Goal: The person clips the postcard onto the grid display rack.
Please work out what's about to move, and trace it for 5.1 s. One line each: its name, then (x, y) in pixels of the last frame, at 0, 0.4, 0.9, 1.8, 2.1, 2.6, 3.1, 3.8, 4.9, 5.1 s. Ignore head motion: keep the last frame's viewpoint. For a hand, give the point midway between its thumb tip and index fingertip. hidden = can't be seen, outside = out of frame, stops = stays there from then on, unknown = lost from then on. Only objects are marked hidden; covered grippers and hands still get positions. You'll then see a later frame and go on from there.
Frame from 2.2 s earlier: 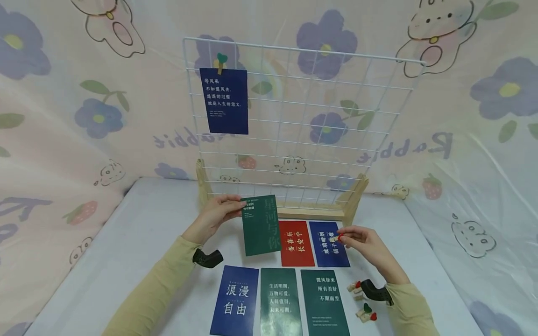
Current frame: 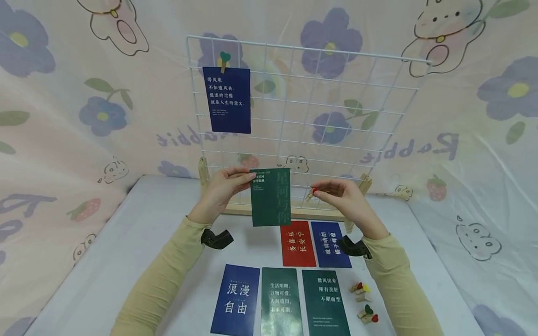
dark green postcard: (271, 197) (272, 190) (272, 180) (274, 157) (274, 148) (275, 142) (275, 133) (276, 117) (275, 105) (276, 105)
red heart wooden clip: (311, 195) (308, 184) (305, 169) (300, 149) (296, 146) (295, 135) (296, 120) (299, 98) (289, 71) (288, 71)
left hand: (253, 173) (256, 166) (255, 157) (257, 135) (257, 126) (258, 119) (259, 107) (258, 89) (260, 74) (261, 74)
right hand: (317, 192) (313, 181) (310, 167) (306, 146) (303, 142) (302, 131) (304, 114) (307, 93) (298, 62) (296, 62)

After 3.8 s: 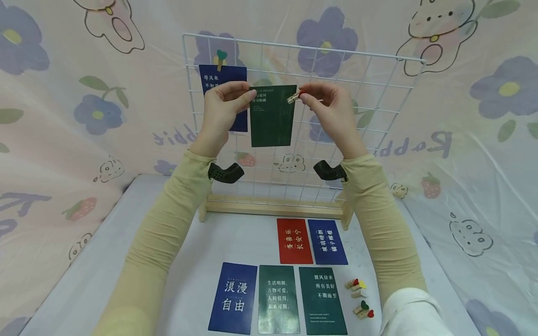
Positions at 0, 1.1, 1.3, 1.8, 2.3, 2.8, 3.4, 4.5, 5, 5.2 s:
dark green postcard: (272, 116) (272, 104) (273, 104) (272, 102) (272, 102) (270, 102) (273, 105) stops
red heart wooden clip: (295, 96) (286, 70) (284, 70) (277, 70) (275, 69) stops
left hand: (255, 88) (257, 72) (258, 72) (257, 69) (256, 68) (256, 68) (255, 70) (245, 82) (246, 104) (248, 117)
right hand: (303, 91) (295, 60) (292, 60) (282, 59) (280, 57) (276, 58) (287, 58) (298, 91) (302, 103) (304, 110)

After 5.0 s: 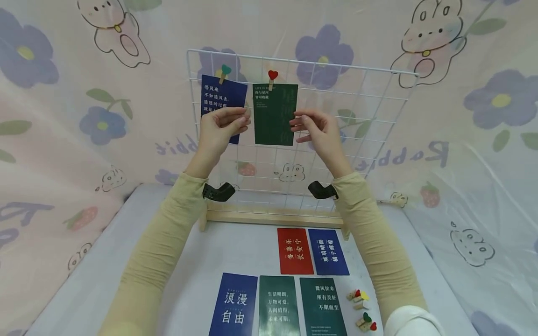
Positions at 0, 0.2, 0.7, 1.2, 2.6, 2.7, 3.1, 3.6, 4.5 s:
left hand: (247, 114) (248, 127) (257, 176) (266, 205) (277, 226) (276, 227) (278, 229) (282, 232) (283, 231)
right hand: (301, 114) (303, 120) (314, 159) (320, 190) (347, 251) (348, 254) (354, 265) (359, 274) (362, 276)

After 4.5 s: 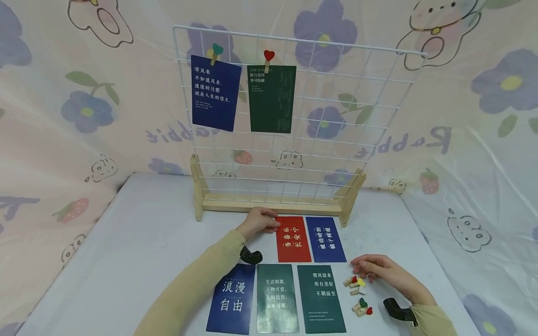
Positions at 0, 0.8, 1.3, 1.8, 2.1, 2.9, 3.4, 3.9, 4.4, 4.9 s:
red postcard: (293, 239) (293, 239) (293, 239) (294, 240) (293, 241) (293, 234) (291, 232) (289, 230) (286, 230) (283, 224)
left hand: (280, 221) (280, 221) (279, 222) (279, 223) (280, 223) (281, 216) (279, 214) (277, 212) (274, 210) (271, 206)
right hand: (360, 265) (357, 267) (355, 268) (355, 267) (355, 267) (356, 275) stops

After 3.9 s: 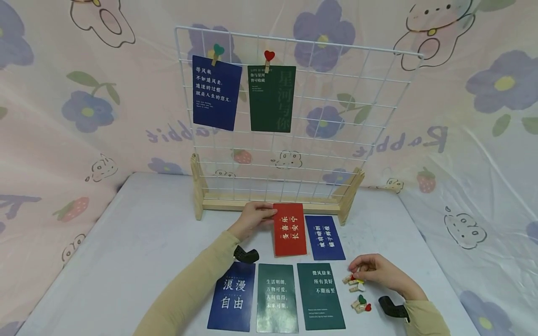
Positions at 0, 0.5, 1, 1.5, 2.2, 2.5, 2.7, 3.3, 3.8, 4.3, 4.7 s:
red postcard: (289, 229) (286, 228) (283, 223) (280, 220) (278, 218) (279, 216) (278, 215) (276, 212) (278, 209) (284, 195) (293, 184)
red heart wooden clip: (349, 278) (349, 278) (350, 278) (348, 275) (348, 265) (349, 259) (349, 249) (341, 234) (333, 219) (333, 200) (327, 187)
left hand: (277, 210) (274, 209) (270, 205) (267, 202) (266, 200) (265, 199) (265, 197) (265, 193) (266, 189) (273, 177) (279, 166)
right hand: (356, 275) (356, 276) (356, 276) (357, 275) (357, 266) (356, 257) (355, 247) (347, 234) (340, 217) (337, 198) (334, 184)

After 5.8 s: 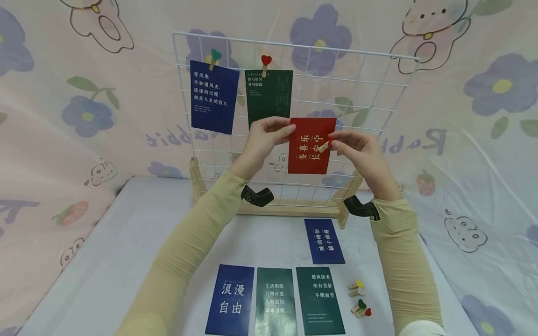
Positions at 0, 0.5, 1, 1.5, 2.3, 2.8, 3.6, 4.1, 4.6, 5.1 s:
red postcard: (311, 146) (317, 140) (311, 144) (311, 137) (313, 115) (314, 110) (317, 109) stops
red heart wooden clip: (325, 146) (331, 138) (331, 135) (332, 122) (335, 95) (334, 80) (326, 73) (323, 73) stops
left hand: (295, 124) (303, 119) (297, 122) (297, 114) (300, 90) (303, 83) stops
right hand: (335, 139) (341, 132) (341, 129) (342, 116) (345, 88) (343, 71) (336, 60) (331, 60) (326, 61) (340, 69)

